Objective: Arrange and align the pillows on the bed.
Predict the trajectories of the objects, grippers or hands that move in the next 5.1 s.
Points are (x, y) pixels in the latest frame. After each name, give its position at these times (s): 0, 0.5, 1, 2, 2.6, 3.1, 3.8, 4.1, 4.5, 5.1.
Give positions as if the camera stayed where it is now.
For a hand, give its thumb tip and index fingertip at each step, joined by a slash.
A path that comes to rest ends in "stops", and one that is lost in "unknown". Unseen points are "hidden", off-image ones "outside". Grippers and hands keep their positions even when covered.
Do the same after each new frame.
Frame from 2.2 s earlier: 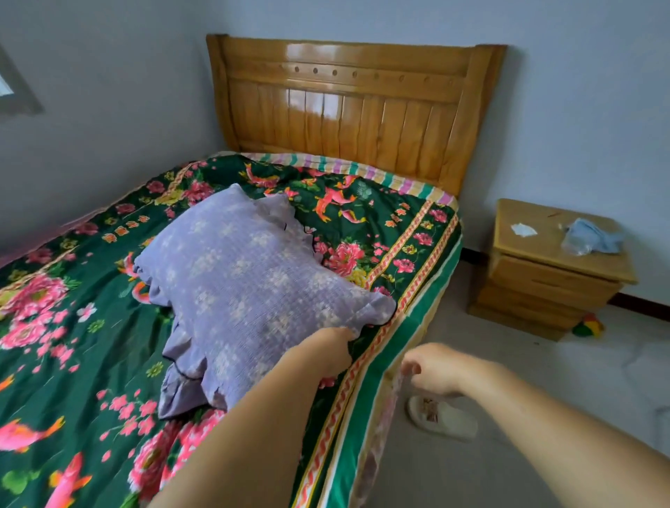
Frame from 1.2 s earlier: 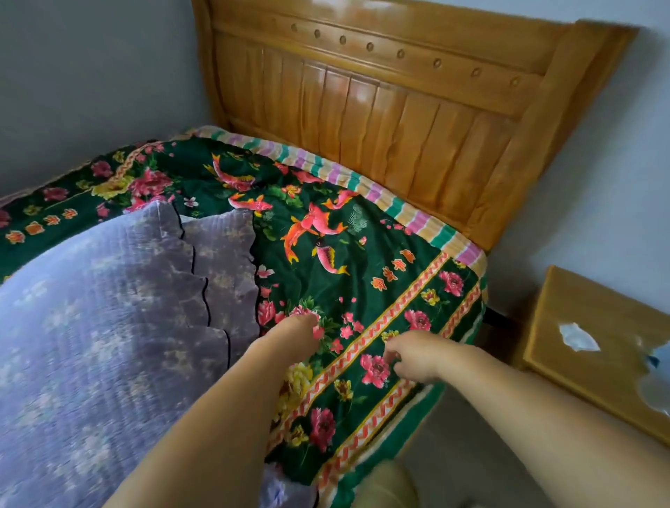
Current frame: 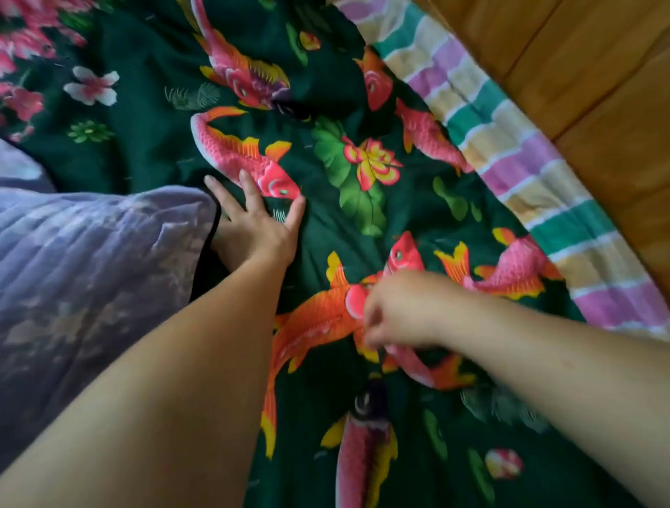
green quilt with koi and flowers: (325, 262) (325, 262) (325, 262) outside (163, 2) outside outside outside outside outside
left hand: (303, 197)/(244, 170) (286, 189)/(246, 172) (205, 79)/(165, 66) (168, 11)/(150, 23) (176, 4)/(146, 3) (177, 8)/(148, 11) outside outside outside outside
right hand: (367, 330)/(363, 317) (275, 124)/(269, 108) (279, 119)/(274, 102) outside outside outside outside outside outside outside

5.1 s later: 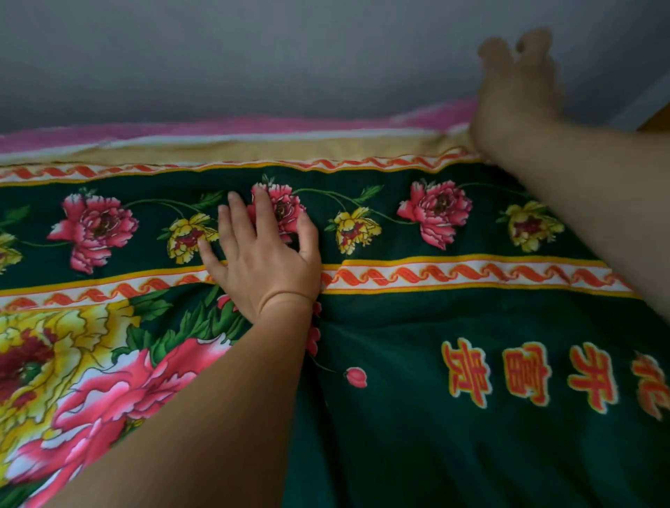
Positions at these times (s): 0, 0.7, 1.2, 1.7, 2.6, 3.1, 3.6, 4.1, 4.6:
green quilt with koi and flowers: (345, 325) (392, 320) (394, 312) (303, 325) hidden hidden hidden hidden hidden
left hand: (301, 215)/(257, 184) (297, 218)/(272, 184) (420, 169)/(397, 138) (237, 296)/(197, 266) (275, 328)/(233, 291) outside unknown
right hand: (488, 92)/(481, 50) (448, 186)/(463, 157) (456, 184)/(460, 165) (458, 183)/(466, 165) outside/(423, 442) outside unknown

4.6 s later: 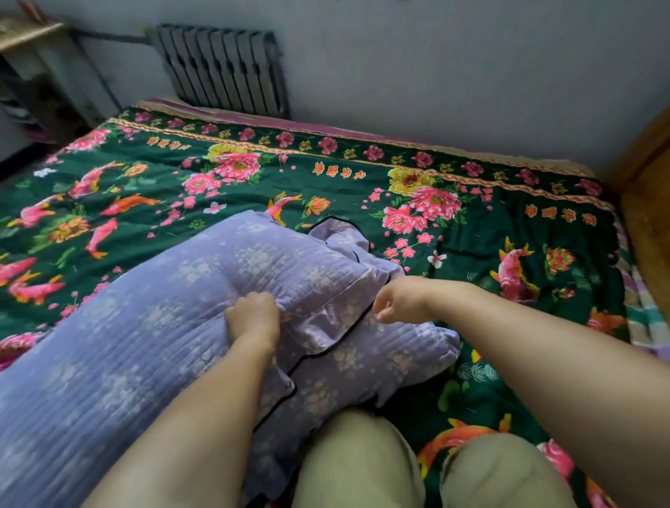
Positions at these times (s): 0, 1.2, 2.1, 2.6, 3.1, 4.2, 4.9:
lavender floral ruffled pillow: (157, 346) (260, 380) (301, 383) (465, 341) (516, 357) (506, 333) (592, 258)
left hand: (262, 307)/(261, 302) (435, 336)/(425, 297) (346, 307)/(337, 325) (492, 137)/(505, 179) (478, 285)/(480, 288) (482, 276)/(474, 288) (587, 148)/(592, 167)
right hand: (375, 312)/(373, 311) (476, 336)/(474, 327) (414, 357)/(407, 353) outside/(665, 179) (591, 317)/(585, 309) (585, 321)/(590, 327) outside

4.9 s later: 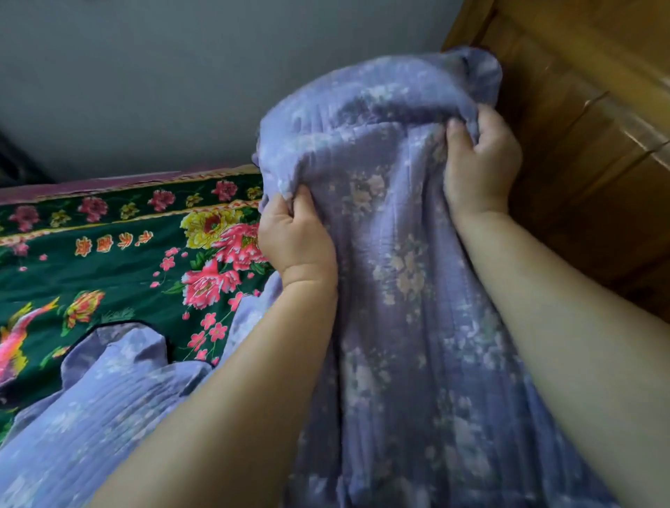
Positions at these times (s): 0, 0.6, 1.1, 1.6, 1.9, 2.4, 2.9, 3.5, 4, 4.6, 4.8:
lavender floral ruffled pillow: (393, 288) (366, 239) stops
lavender floral ruffled pillow: (89, 429) (89, 429) (89, 429) (89, 429) (89, 429) outside (135, 480) (203, 396) outside outside outside
left hand: (297, 186)/(310, 212) (314, 286)/(308, 274) (202, 404)/(190, 376) outside outside outside outside outside outside outside outside
right hand: (456, 114)/(457, 110) (403, 271)/(408, 258) (275, 391)/(281, 366) outside outside outside outside (47, 384)/(60, 349) outside unknown

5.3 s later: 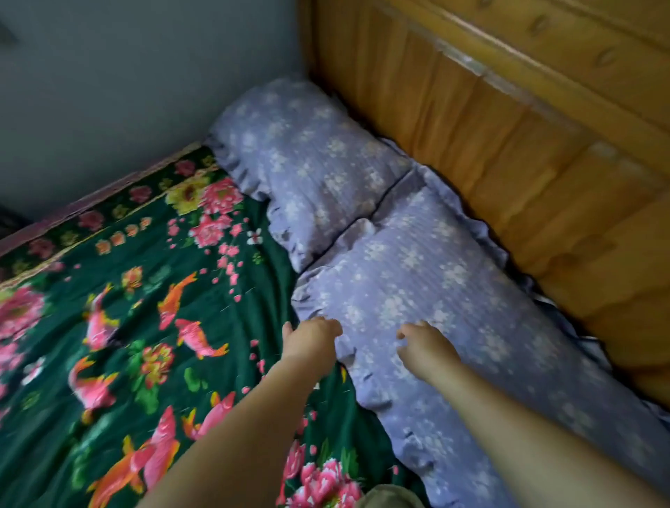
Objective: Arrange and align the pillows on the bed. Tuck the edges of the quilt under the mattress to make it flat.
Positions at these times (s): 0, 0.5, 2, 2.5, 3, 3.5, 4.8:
green quilt with koi and flowers: (147, 346) (147, 346) (147, 346) (147, 346) (147, 346) outside outside
left hand: (316, 341)/(337, 326) (196, 410)/(222, 390) outside outside outside outside outside
right hand: (401, 338)/(399, 329) (271, 382)/(279, 370) outside outside outside outside outside

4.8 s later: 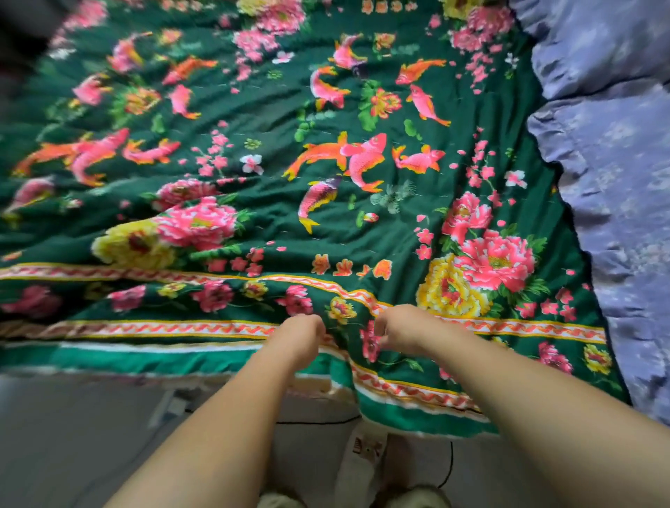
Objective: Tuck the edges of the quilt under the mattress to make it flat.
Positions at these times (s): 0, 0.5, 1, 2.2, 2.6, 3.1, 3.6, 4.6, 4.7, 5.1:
green quilt with koi and flowers: (283, 178) (214, 206) (239, 209) (186, 168) (186, 168) (186, 168) (186, 168) outside outside outside
left hand: (307, 337)/(322, 327) (169, 368)/(198, 323) (161, 344)/(185, 325) outside outside outside outside outside outside outside
right hand: (380, 342)/(379, 338) (228, 381)/(235, 329) (239, 346)/(229, 320) outside outside outside outside outside outside outside

